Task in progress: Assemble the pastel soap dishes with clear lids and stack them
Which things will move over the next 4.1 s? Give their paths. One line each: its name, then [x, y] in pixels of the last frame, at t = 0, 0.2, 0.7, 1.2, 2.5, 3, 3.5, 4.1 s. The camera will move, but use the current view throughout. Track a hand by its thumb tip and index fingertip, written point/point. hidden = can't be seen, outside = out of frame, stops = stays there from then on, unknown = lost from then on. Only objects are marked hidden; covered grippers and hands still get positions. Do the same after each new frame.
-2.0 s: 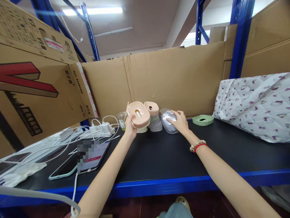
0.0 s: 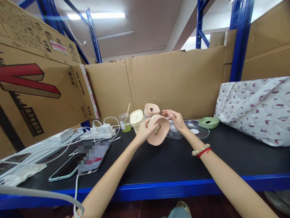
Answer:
pink soap dish with cream base: [157, 130] [159, 135] [160, 135] [149, 123] [151, 124] [147, 121] stops
left hand: [159, 125]/[157, 119] [161, 127]/[161, 122] [163, 131]/[164, 128] [145, 116]/[144, 119] [147, 116]/[146, 120] [141, 115]/[141, 119] stops
right hand: [166, 111]/[161, 113] [158, 120]/[156, 120] [161, 119]/[168, 127] [166, 124]/[169, 116] [167, 137]/[167, 126] [186, 112]/[187, 109] [185, 120]/[196, 115] [174, 139]/[178, 136]

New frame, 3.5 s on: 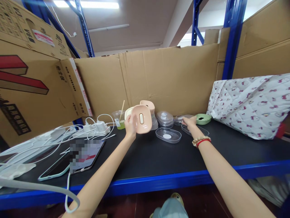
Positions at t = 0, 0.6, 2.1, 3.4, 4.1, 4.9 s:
pink soap dish with cream base: [141, 119] [141, 119] [141, 119] [141, 117] [148, 122] [152, 132]
green slotted soap dish: [203, 119] [203, 119] [203, 119] [203, 119] [207, 120] [168, 107]
clear plastic lid: [199, 130] [199, 130] [195, 133] [180, 128] [179, 132] [179, 132]
clear plastic lid: [169, 135] [168, 135] [181, 117] stops
left hand: [136, 112]/[135, 117] [134, 111]/[134, 117] [135, 114]/[136, 117] [137, 111]/[136, 115] [143, 118]/[143, 116] [152, 121]/[152, 124]
right hand: [180, 117]/[190, 112] [169, 135]/[172, 133] [177, 131]/[188, 120] [182, 118]/[190, 118] [195, 123]/[192, 121] [174, 101]/[168, 110]

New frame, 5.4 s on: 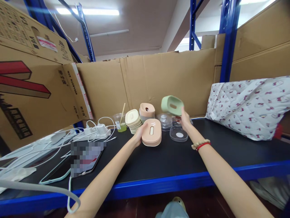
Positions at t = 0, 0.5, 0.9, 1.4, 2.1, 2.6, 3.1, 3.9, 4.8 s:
pink soap dish with cream base: [152, 132] [150, 129] [154, 130] [154, 131] [156, 134] [159, 136] [159, 138] [157, 138] [152, 145]
green slotted soap dish: [173, 105] [206, 118] [200, 121] stops
clear plastic lid: [179, 134] [179, 134] [179, 134] [179, 134] [164, 122] [161, 120] [153, 126] [156, 132] [152, 137]
left hand: [148, 123]/[153, 123] [147, 123]/[151, 123] [154, 128]/[152, 124] [152, 129]/[153, 126] [155, 127]/[155, 127] [153, 125]/[159, 127] [153, 127]/[160, 128] [155, 126]/[160, 127] [151, 127]/[154, 127]
right hand: [180, 105]/[176, 111] [198, 122]/[197, 117] [198, 125]/[197, 121] [180, 127]/[181, 125] [162, 117]/[160, 110] [160, 120]/[156, 108] [148, 132]/[153, 121] [152, 127]/[155, 128] [150, 144]/[148, 132]

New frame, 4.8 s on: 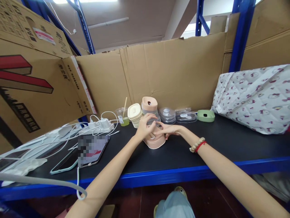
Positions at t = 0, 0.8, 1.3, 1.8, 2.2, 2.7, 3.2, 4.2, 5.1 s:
pink soap dish with cream base: [155, 139] [131, 135] stops
pink slotted soap dish: [150, 103] [150, 103] [150, 103] [149, 103] [151, 97] [139, 105] [147, 111] [151, 123] [148, 113]
clear plastic lid: [155, 130] [132, 131] stops
clear plastic lid: hidden hidden hidden hidden hidden hidden hidden [168, 112] [148, 108]
cream soap dish base: [135, 110] [135, 110] [133, 110] [134, 110] [132, 106] [138, 116] [147, 113] [151, 125] [148, 121]
left hand: [154, 121]/[157, 121] [151, 125]/[151, 125] [134, 114]/[133, 111] [130, 115]/[129, 113] [134, 112]/[131, 109] [132, 105]/[141, 104] [139, 108]/[142, 109] [150, 114]/[149, 115] [139, 104]/[140, 106]
right hand: [153, 137]/[151, 126] [160, 123]/[155, 116] [158, 114]/[155, 103] [152, 112]/[151, 107] [153, 108]/[152, 103] [146, 116]/[140, 111] [150, 105]/[153, 101] [163, 112]/[163, 108] [149, 118]/[150, 107]

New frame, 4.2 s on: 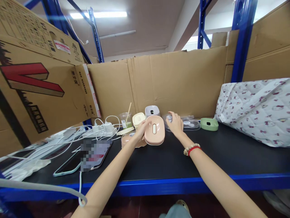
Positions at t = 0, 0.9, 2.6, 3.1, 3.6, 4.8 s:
pink slotted soap dish: [155, 130] [152, 120] [154, 122] [154, 124] [160, 135] [160, 138]
clear plastic lid: [170, 119] [151, 114] [154, 118] [154, 119] [160, 131] [160, 133]
cream soap dish base: [155, 131] [151, 127] [154, 129] [154, 130] [161, 141] [160, 145]
left hand: [154, 120]/[153, 122] [144, 110]/[144, 112] [145, 111]/[149, 114] [143, 113]/[146, 116] [132, 126]/[129, 127] [130, 125]/[130, 127]
right hand: [166, 119]/[166, 114] [152, 124]/[154, 114] [161, 111]/[159, 112] [159, 113]/[157, 115] [161, 124]/[161, 129] [168, 129]/[174, 118]

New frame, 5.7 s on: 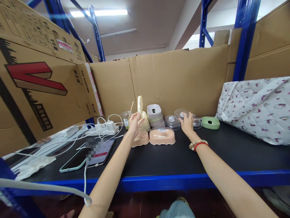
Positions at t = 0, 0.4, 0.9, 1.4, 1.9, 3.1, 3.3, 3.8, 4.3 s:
clear plastic lid: [183, 115] [188, 119] [189, 121] stops
cream soap dish base: [140, 107] [135, 116] [147, 114] [165, 108] [139, 116] [142, 119] [143, 120] [136, 118] [138, 119]
lavender slotted soap dish: [154, 110] [154, 110] [154, 110] [154, 110] [154, 110] [167, 108] [164, 108] [159, 114] [156, 109]
left hand: [139, 113]/[140, 114] [144, 113]/[141, 114] [157, 125]/[156, 119] [158, 118]/[154, 112] [135, 114]/[137, 115] unknown
right hand: [180, 118]/[181, 113] [181, 125]/[179, 116] [166, 113]/[162, 113] [164, 107]/[161, 115] [161, 119]/[160, 116] [162, 113]/[163, 110] [165, 112]/[163, 108] [170, 110]/[162, 106] [161, 115]/[157, 105]

